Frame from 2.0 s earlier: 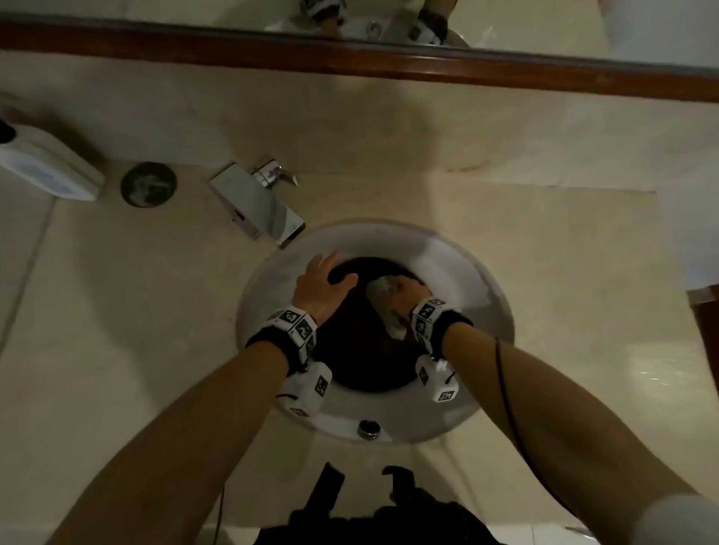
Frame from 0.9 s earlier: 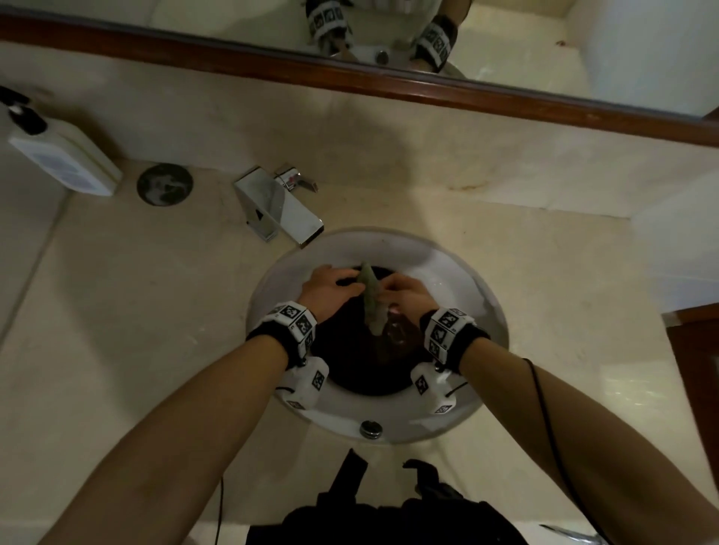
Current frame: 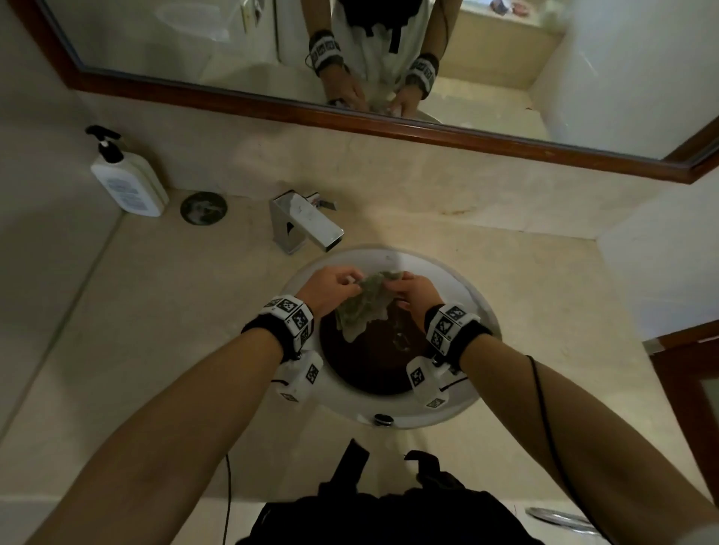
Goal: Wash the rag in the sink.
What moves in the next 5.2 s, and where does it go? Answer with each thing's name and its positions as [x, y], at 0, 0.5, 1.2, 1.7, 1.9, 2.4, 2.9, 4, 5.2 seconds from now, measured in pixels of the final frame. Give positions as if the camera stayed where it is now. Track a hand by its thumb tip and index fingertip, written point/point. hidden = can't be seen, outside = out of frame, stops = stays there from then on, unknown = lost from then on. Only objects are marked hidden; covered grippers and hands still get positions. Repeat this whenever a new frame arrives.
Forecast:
gray-green rag: [365, 305] [364, 305] [352, 312] [260, 296] [219, 267] [179, 190] [147, 158] [145, 156] [166, 155]
left hand: [362, 289]/[364, 289] [361, 303]/[354, 295] [333, 299]/[331, 288] [241, 266]/[235, 260] [193, 234]/[188, 227] [105, 147]/[93, 129] [114, 165]/[103, 122] [120, 174]/[110, 126] [126, 136]/[129, 88]
right hand: [385, 286]/[383, 280] [379, 275]/[380, 279] [359, 302]/[354, 295] [268, 280]/[256, 278] [222, 254]/[221, 251] [188, 179]/[179, 179] [163, 145]/[141, 148] [159, 133]/[128, 137] [181, 136]/[164, 135]

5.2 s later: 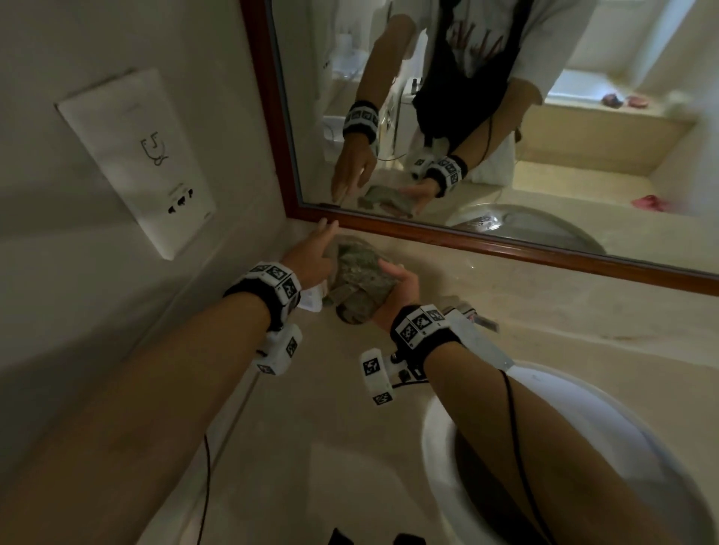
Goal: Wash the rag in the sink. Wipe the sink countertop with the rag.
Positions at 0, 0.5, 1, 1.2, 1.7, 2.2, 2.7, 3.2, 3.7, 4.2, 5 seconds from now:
gray-green rag: [357, 279] [399, 330] [389, 391] [367, 389] [363, 343] [363, 404] [370, 386] [379, 331] [376, 313] [372, 366] [380, 334]
left hand: [327, 260]/[334, 221] [396, 305]/[386, 297] [376, 354]/[370, 361] [347, 356]/[343, 360] [334, 328]/[335, 324] [324, 404]/[337, 402] [362, 407]/[360, 372] [367, 343]/[364, 317] [368, 324]/[366, 301] [365, 387]/[359, 355] [368, 348]/[366, 321]
right hand: [374, 265]/[357, 261] [425, 302]/[397, 304] [414, 360]/[397, 365] [400, 363]/[393, 368] [391, 331]/[391, 327] [391, 412]/[388, 408] [372, 414]/[380, 385] [374, 349]/[390, 328] [374, 330]/[388, 313] [374, 393]/[386, 364] [371, 349]/[381, 330]

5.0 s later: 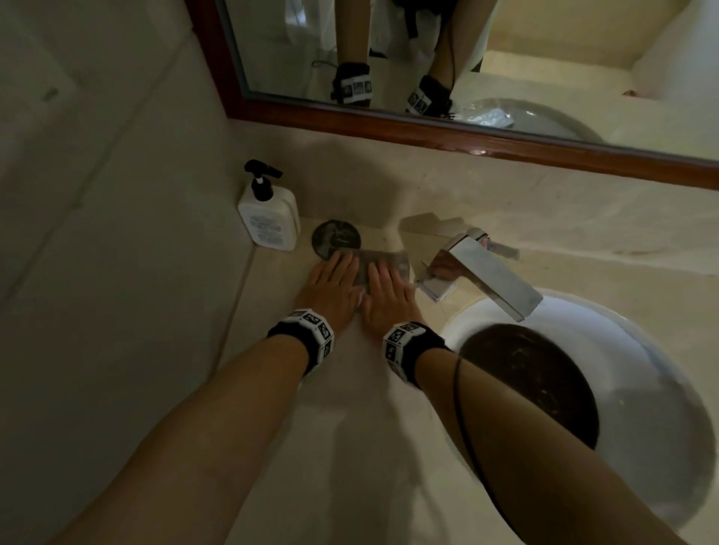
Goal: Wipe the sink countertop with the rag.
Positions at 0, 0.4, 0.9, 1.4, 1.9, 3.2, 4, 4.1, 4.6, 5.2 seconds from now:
gray-green rag: [371, 271] [372, 252] [383, 288] [394, 318] [328, 273] [394, 319] [398, 328] [394, 343] [374, 401] [320, 293]
left hand: [359, 288]/[352, 256] [361, 263]/[357, 232] [372, 300]/[370, 267] [383, 334]/[376, 302] [316, 287]/[311, 258] [382, 342]/[376, 308] [382, 344]/[380, 308] [380, 367]/[375, 331] [363, 437]/[352, 384] [308, 309]/[304, 278]
right hand: [363, 290]/[371, 265] [361, 271]/[370, 262] [377, 314]/[381, 283] [384, 355]/[386, 319] [321, 301]/[323, 269] [389, 358]/[392, 320] [391, 364]/[391, 327] [390, 388]/[389, 347] [369, 463]/[365, 399] [316, 324]/[317, 293]

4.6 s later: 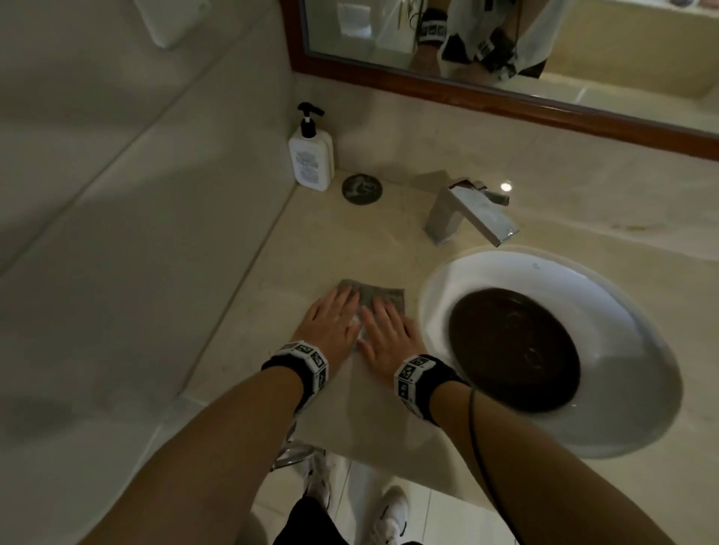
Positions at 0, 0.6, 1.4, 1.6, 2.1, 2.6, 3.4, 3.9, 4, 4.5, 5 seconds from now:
gray-green rag: [370, 301] [341, 224] [303, 247] [299, 282] [374, 295] [411, 243] [398, 290] [371, 294] [365, 284] [360, 235] [353, 275]
left hand: [356, 325]/[355, 294] [329, 235]/[331, 212] [294, 265]/[285, 243] [293, 299]/[281, 274] [364, 321]/[359, 294] [400, 262]/[399, 235] [384, 318]/[379, 296] [363, 316]/[355, 284] [357, 304]/[349, 273] [351, 249]/[349, 224] [342, 297]/[338, 265]
right hand: [356, 334]/[363, 303] [334, 245]/[339, 224] [300, 274]/[301, 250] [302, 321]/[303, 307] [368, 327]/[370, 296] [403, 268]/[410, 244] [390, 318]/[398, 292] [370, 313]/[373, 286] [365, 300]/[366, 275] [356, 250]/[364, 231] [349, 299]/[354, 271]

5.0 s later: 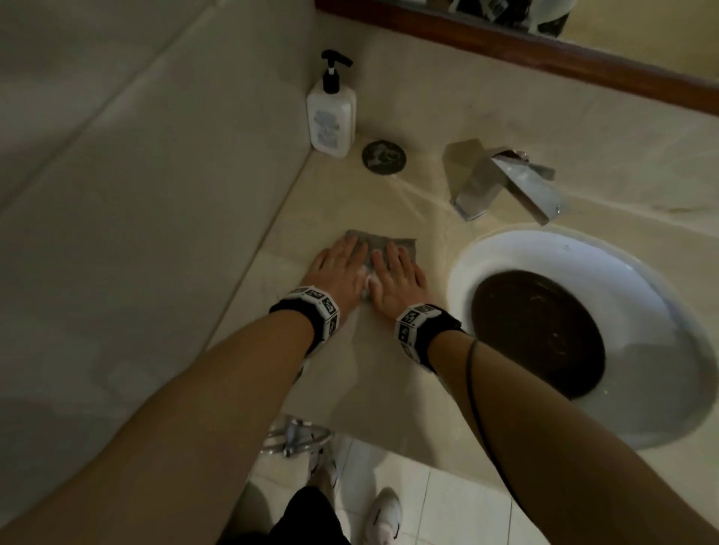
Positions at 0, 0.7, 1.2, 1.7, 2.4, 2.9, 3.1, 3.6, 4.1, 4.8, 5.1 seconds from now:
gray-green rag: [376, 254] [342, 316] [317, 242] [387, 246] [421, 337] [420, 298] [419, 275] [410, 296] [351, 355] [310, 274] [302, 266]
left hand: [364, 277]/[359, 242] [330, 336]/[323, 299] [306, 260]/[300, 233] [376, 267]/[371, 234] [406, 353]/[406, 316] [406, 319]/[406, 283] [404, 297]/[404, 267] [394, 316]/[395, 281] [339, 374]/[330, 333] [298, 292]/[291, 259] [294, 286]/[285, 253]
right hand: [372, 279]/[377, 250] [339, 348]/[339, 306] [311, 265]/[315, 236] [384, 270]/[390, 242] [423, 366]/[425, 329] [416, 324]/[422, 291] [416, 297]/[423, 268] [405, 320]/[413, 289] [350, 385]/[352, 344] [308, 301]/[310, 268] [306, 290]/[304, 258]

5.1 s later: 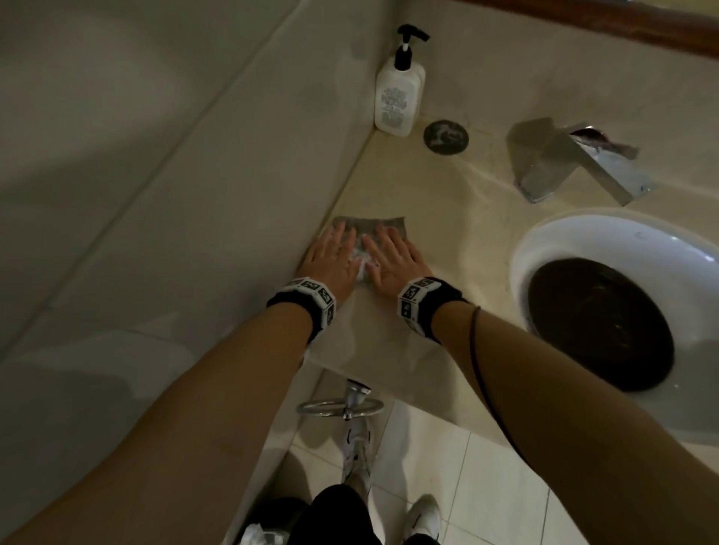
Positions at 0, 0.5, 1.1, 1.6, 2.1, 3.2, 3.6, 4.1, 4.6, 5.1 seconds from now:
gray-green rag: [365, 240] [336, 307] [437, 320] [448, 265] [358, 276] [422, 351] [466, 339] [486, 300] [513, 370] [594, 431]
left hand: [356, 260]/[348, 228] [330, 329]/[315, 295] [428, 338]/[419, 300] [433, 284]/[432, 252] [347, 296]/[339, 262] [411, 373]/[399, 332] [455, 361]/[448, 320] [474, 319]/[472, 282] [501, 387]/[497, 344] [588, 447]/[582, 396]
right hand: [368, 263]/[367, 234] [344, 336]/[337, 300] [439, 348]/[437, 311] [449, 290]/[444, 258] [358, 303]/[355, 270] [425, 386]/[422, 343] [468, 373]/[469, 333] [485, 328]/[491, 294] [515, 401]/[519, 360] [596, 460]/[598, 414]

